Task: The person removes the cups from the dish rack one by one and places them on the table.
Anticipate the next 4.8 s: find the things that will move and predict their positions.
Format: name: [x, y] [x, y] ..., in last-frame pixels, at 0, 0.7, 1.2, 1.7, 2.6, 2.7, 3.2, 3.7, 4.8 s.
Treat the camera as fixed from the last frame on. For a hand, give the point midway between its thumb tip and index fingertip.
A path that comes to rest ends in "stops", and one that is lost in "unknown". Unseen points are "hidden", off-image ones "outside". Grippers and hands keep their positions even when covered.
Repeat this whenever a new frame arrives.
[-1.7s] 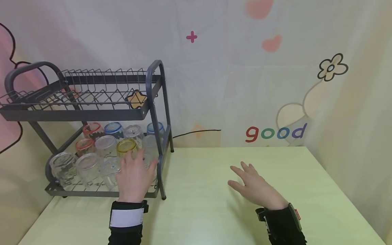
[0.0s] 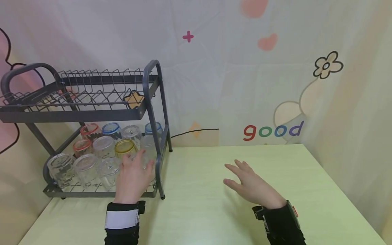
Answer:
clear faceted glass cup: [141, 167] [139, 167] [146, 167] [158, 167] [187, 156] [189, 156] [191, 156] [194, 155] [198, 136]
left hand: [154, 153] [146, 150] [150, 148] [153, 146] [177, 144] [179, 144] [182, 146] [183, 148] [133, 147]
right hand: [226, 169] [221, 160] [211, 158] [199, 154] [202, 140] [203, 139] [204, 139] [205, 140] [201, 128]

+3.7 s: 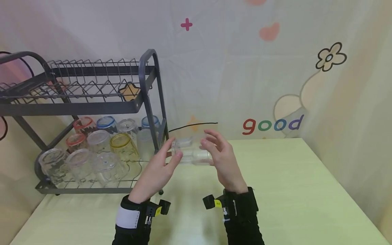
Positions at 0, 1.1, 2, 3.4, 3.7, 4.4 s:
clear faceted glass cup: [194, 150] [199, 131] [195, 141] [192, 144] stops
clear faceted glass cup: [111, 168] [111, 168] [111, 168] [125, 169] stops
left hand: [182, 143] [130, 143] [122, 152] [126, 154] stops
right hand: [205, 135] [200, 123] [193, 131] [185, 135] [186, 134] [196, 133]

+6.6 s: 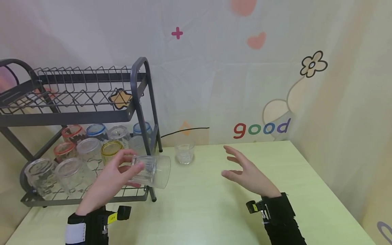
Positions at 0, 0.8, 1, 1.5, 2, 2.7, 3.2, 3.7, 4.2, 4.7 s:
clear faceted glass cup: [151, 171] [178, 173] [182, 171] [187, 169] [189, 170] [188, 174] [201, 167] [211, 164] [212, 152] [208, 151]
left hand: [147, 156] [173, 160] [177, 158] [180, 157] [183, 158] [182, 158] [156, 165] [120, 165] [100, 158] [93, 161]
right hand: [224, 157] [209, 165] [205, 166] [203, 165] [203, 166] [202, 167] [213, 161] [215, 155] [213, 145] [206, 143]

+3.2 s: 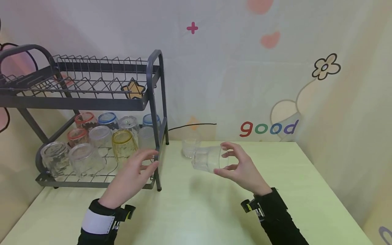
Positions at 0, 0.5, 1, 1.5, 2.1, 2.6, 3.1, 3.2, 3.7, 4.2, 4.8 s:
clear faceted glass cup: [210, 159] [221, 159] [225, 147] [220, 145] [217, 144] [214, 144] [214, 144] [214, 144] [217, 143] stops
clear smooth glass cup: [86, 161] [86, 161] [86, 161] [88, 162] [89, 161] [91, 161] [92, 161] [92, 160] [92, 160] [101, 158] [112, 159]
left hand: [164, 156] [130, 153] [111, 146] [104, 149] [105, 151] [107, 151] [108, 150] [108, 151] [107, 148] [112, 145] [112, 150]
right hand: [219, 156] [221, 151] [220, 141] [212, 139] [208, 138] [207, 138] [207, 138] [207, 139] [206, 135] [206, 126] [203, 138]

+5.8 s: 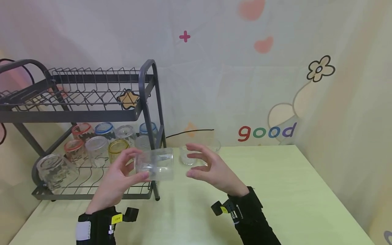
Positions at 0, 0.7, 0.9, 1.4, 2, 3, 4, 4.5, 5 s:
clear smooth glass cup: [154, 165] [176, 163] [177, 163] [186, 161] [214, 150] [238, 142] [235, 144] [230, 149] [229, 151]
left hand: [152, 159] [173, 159] [175, 159] [179, 160] [192, 173] [119, 161] [76, 158] stops
right hand: [190, 157] [191, 157] [192, 156] [198, 154] [222, 142] [241, 137] [230, 137] [226, 141] [224, 144]

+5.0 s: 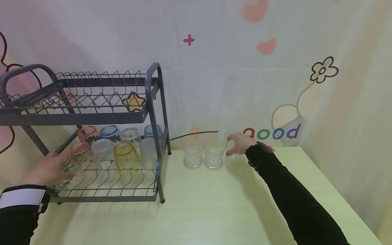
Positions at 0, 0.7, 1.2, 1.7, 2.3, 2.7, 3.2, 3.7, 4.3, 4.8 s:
clear ribbed glass cup: [69, 174] [69, 175] [70, 171] [69, 174] [98, 170] [119, 169] [139, 167] [177, 160] [194, 154] [200, 157]
left hand: [84, 161] [86, 163] [86, 161] [84, 163] [98, 160] [116, 159] [138, 155] [172, 150] [187, 147] [195, 151]
right hand: [227, 146] [227, 145] [236, 138] [243, 136] [255, 142] [261, 147] [237, 152] [215, 156] [213, 152] [214, 152]

